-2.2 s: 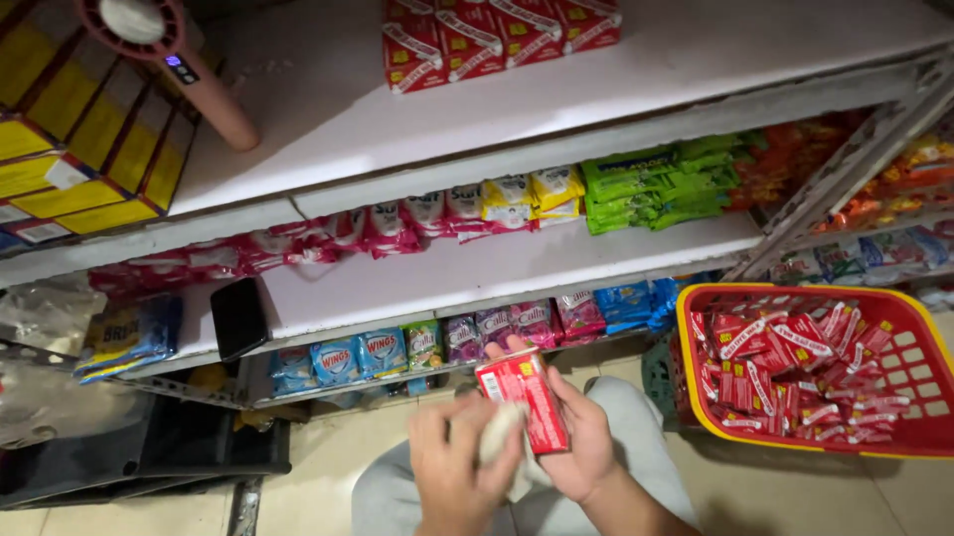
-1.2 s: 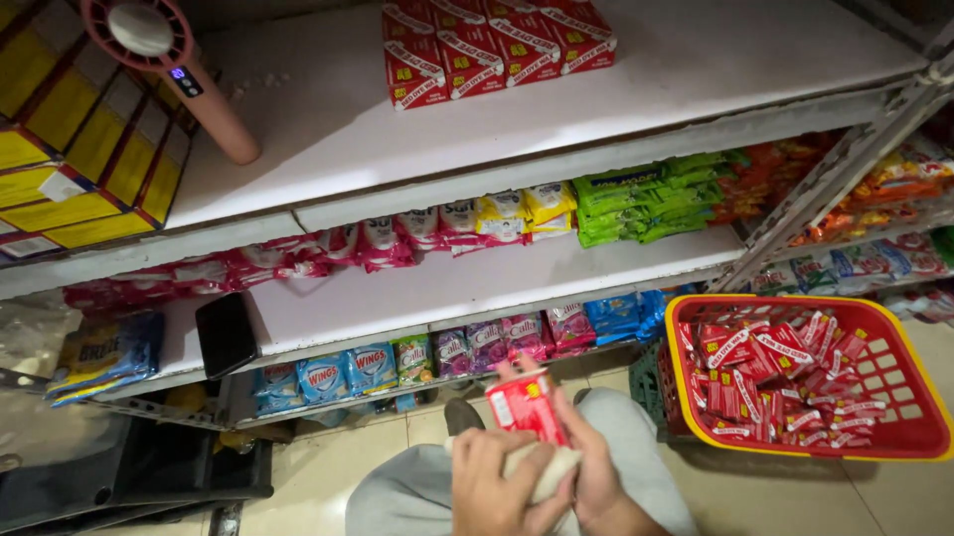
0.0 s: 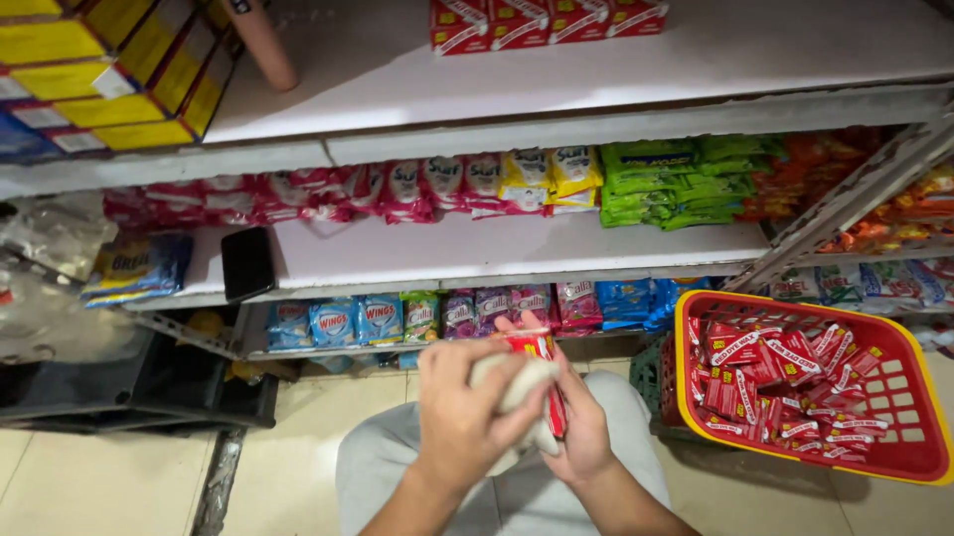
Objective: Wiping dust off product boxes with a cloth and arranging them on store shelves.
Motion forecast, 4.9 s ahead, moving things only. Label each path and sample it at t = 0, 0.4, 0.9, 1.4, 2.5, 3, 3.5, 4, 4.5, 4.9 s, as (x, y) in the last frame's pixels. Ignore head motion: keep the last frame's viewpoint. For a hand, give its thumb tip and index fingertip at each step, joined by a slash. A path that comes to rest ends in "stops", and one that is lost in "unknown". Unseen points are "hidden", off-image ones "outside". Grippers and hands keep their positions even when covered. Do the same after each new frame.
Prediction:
off-white cloth: (517, 395) (532, 417) (561, 432) (551, 436) (565, 426) (543, 405) (562, 415) (545, 413) (519, 399) (507, 373)
red dye wax box: (541, 380) (524, 362) (558, 368) (562, 380) (571, 382) (553, 363) (560, 361) (544, 357) (535, 359) (546, 377)
left hand: (545, 386)/(524, 358) (563, 416)/(543, 384) (586, 429)/(568, 397) (575, 433)/(557, 402) (593, 434)/(580, 404) (569, 406)/(555, 376) (584, 416)/(566, 383) (571, 417)/(551, 388) (541, 396)/(520, 369) (522, 351)/(499, 330)
right hand: (554, 357)/(523, 314) (555, 345)/(523, 301) (595, 355)/(563, 308) (592, 358)/(562, 315) (602, 368)/(572, 328) (585, 344)/(549, 304) (596, 343)/(558, 300) (576, 339)/(543, 300) (564, 337)/(533, 301) (555, 346)/(517, 317)

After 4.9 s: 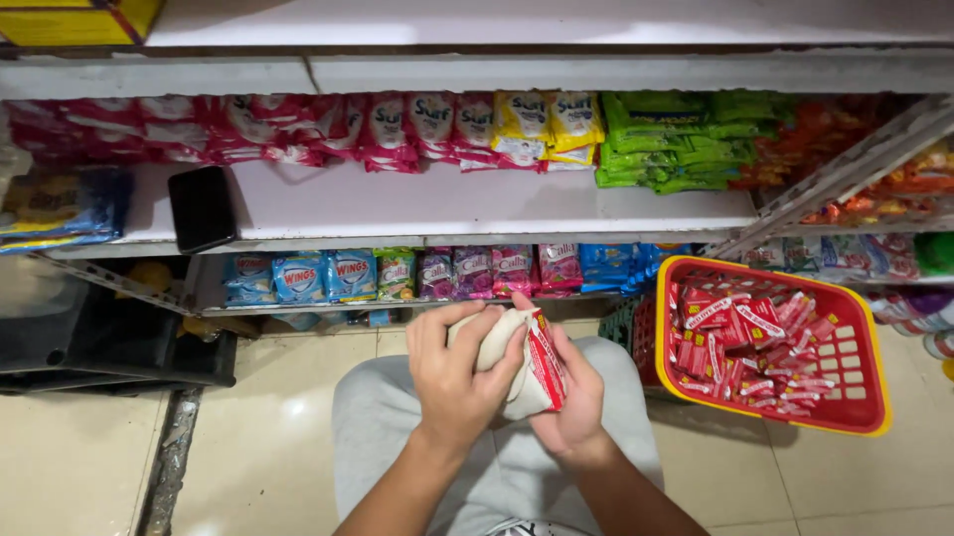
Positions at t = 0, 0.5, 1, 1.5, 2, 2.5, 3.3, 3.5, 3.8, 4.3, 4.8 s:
off-white cloth: (504, 357) (489, 350) (532, 394) (514, 404) (528, 400) (558, 417) (513, 423) (508, 393) (545, 435) (497, 422) (506, 368)
red dye wax box: (543, 360) (526, 354) (554, 333) (528, 343) (534, 345) (554, 359) (524, 363) (541, 371) (560, 357) (505, 346) (530, 347)
left hand: (521, 334)/(498, 311) (519, 344)/(500, 320) (557, 397)/(542, 363) (534, 398)/(522, 372) (548, 397)/(539, 370) (578, 416)/(568, 391) (528, 412)/(509, 389) (522, 378)/(503, 357) (562, 427)/(550, 398) (509, 409)/(490, 386) (530, 369)/(512, 339)
right hand: (554, 328)/(514, 294) (542, 344)/(506, 302) (559, 334)/(555, 274) (536, 333)/(530, 288) (545, 342)/(543, 299) (562, 358)/(564, 309) (531, 370)/(532, 308) (538, 379)/(546, 316) (564, 358)/(582, 300) (504, 347)/(505, 300) (561, 343)/(540, 301)

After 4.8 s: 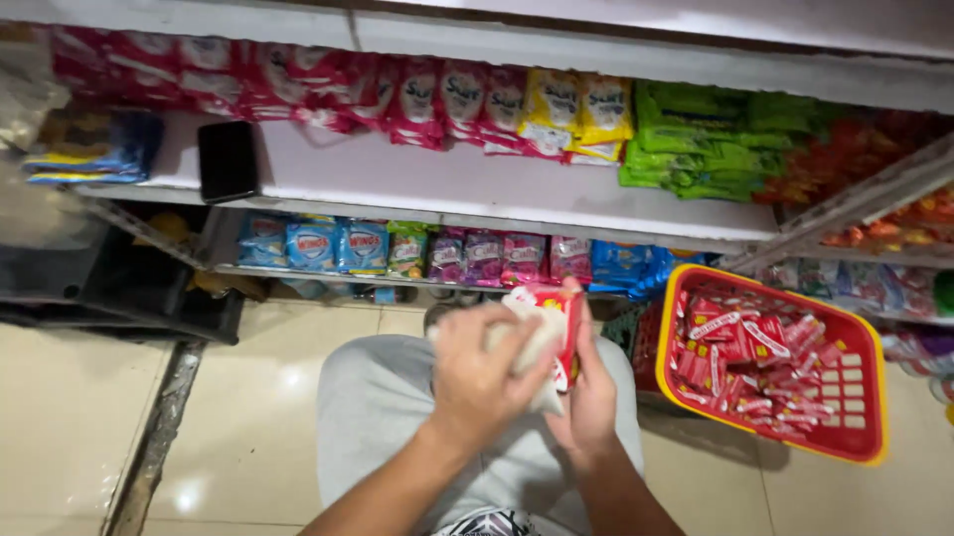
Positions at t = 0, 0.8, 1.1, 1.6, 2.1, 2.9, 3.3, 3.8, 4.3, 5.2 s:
off-white cloth: (529, 347) (554, 371) (530, 330) (581, 368) (546, 375) (540, 355) (528, 341) (483, 349) (503, 322) (511, 307)
red dye wax box: (552, 331) (558, 317) (543, 297) (581, 312) (593, 336) (584, 342) (573, 351) (533, 342) (557, 314) (560, 324)
left hand: (553, 350)/(538, 319) (583, 389)/(578, 358) (559, 349)/(553, 321) (610, 384)/(606, 355) (571, 355)/(569, 322) (564, 343)/(567, 322) (548, 318)/(550, 300) (498, 324)/(497, 306) (516, 294)/(505, 278) (543, 319)/(532, 289)
right hand: (584, 328)/(564, 286) (597, 323)/(547, 304) (576, 330)/(537, 313) (625, 338)/(572, 293) (583, 391)/(599, 313) (555, 379)/(596, 298) (542, 391)/(591, 301) (499, 385)/(536, 289) (571, 340)/(621, 267) (583, 315)/(548, 269)

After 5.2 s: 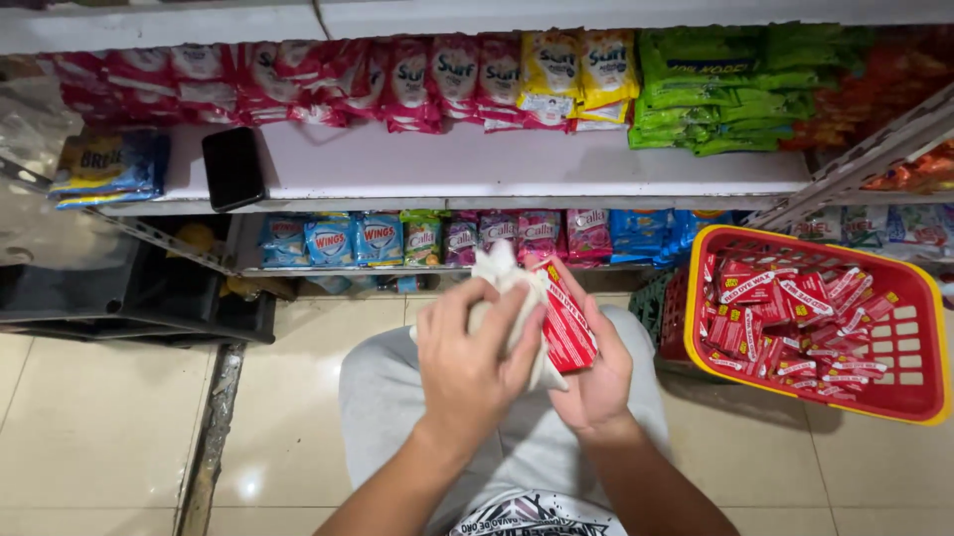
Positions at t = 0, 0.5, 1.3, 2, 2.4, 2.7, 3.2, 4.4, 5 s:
off-white cloth: (507, 305) (531, 308) (519, 312) (532, 345) (518, 301) (543, 343) (530, 331) (535, 305) (563, 314)
red dye wax box: (563, 316) (579, 313) (572, 281) (569, 291) (562, 295) (577, 282) (570, 295) (550, 273) (550, 269)
left hand: (541, 314)/(526, 285) (554, 311)/(542, 286) (545, 328)/(526, 309) (564, 362)/(548, 343) (544, 312)/(531, 288) (562, 354)/(554, 327) (557, 339)/(545, 317) (573, 326)/(571, 310) (592, 341)/(593, 326)
right hand: (586, 305)/(546, 259) (597, 312)/(582, 255) (606, 292)/(585, 250) (584, 331)/(581, 238) (564, 332)/(585, 253) (572, 317)/(609, 244) (563, 329)/(593, 257) (652, 298)/(563, 245) (607, 285)/(580, 245)

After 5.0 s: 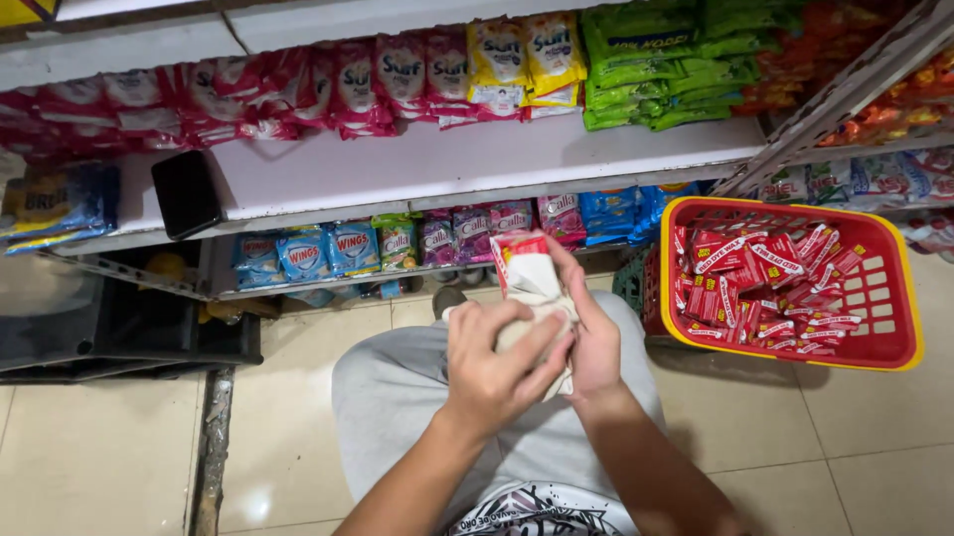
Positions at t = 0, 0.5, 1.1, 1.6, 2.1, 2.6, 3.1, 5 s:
off-white cloth: (534, 310) (493, 306) (498, 313) (502, 373) (546, 337) (512, 375) (507, 362) (530, 339)
red dye wax box: (523, 265) (548, 267) (557, 259) (543, 308) (566, 287) (538, 292) (522, 272) outside
left hand: (565, 335)/(564, 319) (522, 320)/(521, 310) (517, 313)/(511, 297) (506, 324)/(519, 312) (567, 357)/(563, 326) (504, 322)/(501, 273) (478, 303)/(494, 269) (483, 341)/(497, 327)
right hand: (580, 277)/(552, 239) (578, 258)/(545, 240) (598, 252)/(560, 231) (568, 277)/(542, 229) (569, 279)/(502, 259) (556, 269)/(551, 233) (576, 323)/(581, 278) outside

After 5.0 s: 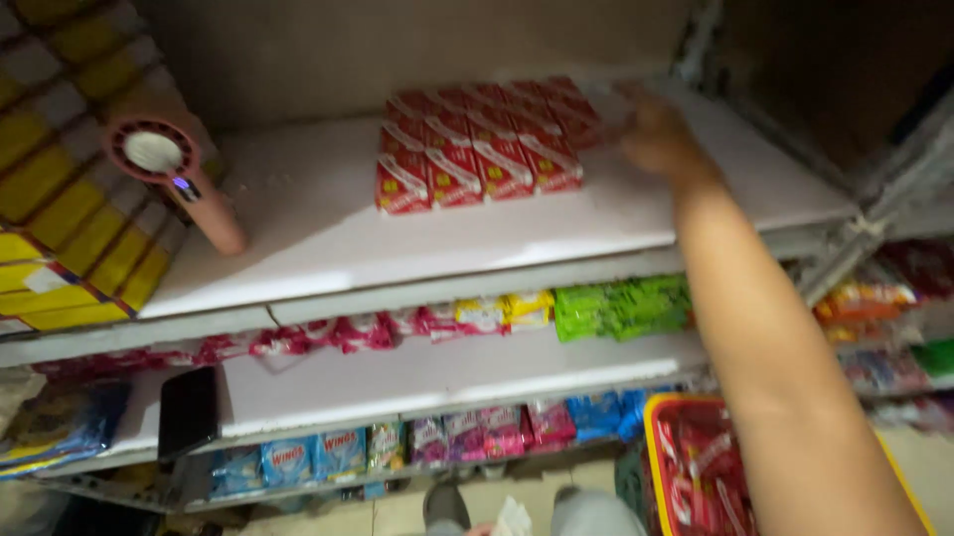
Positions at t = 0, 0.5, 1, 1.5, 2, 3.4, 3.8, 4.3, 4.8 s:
off-white cloth: (510, 520) outside outside outside outside outside outside outside outside
red dye wax box: hidden hidden (682, 498) (595, 530) (500, 510) outside outside outside outside
left hand: (459, 526)/(474, 507) outside/(555, 535) outside outside/(580, 529) outside (467, 529)/(464, 505) outside outside outside
right hand: (612, 143)/(616, 90) (772, 485)/(754, 464) (672, 497)/(705, 480) (610, 521)/(587, 490) (532, 493)/(492, 485) (506, 517)/(465, 521) (518, 520)/(498, 475) (530, 515)/(503, 476) (520, 510)/(494, 471)

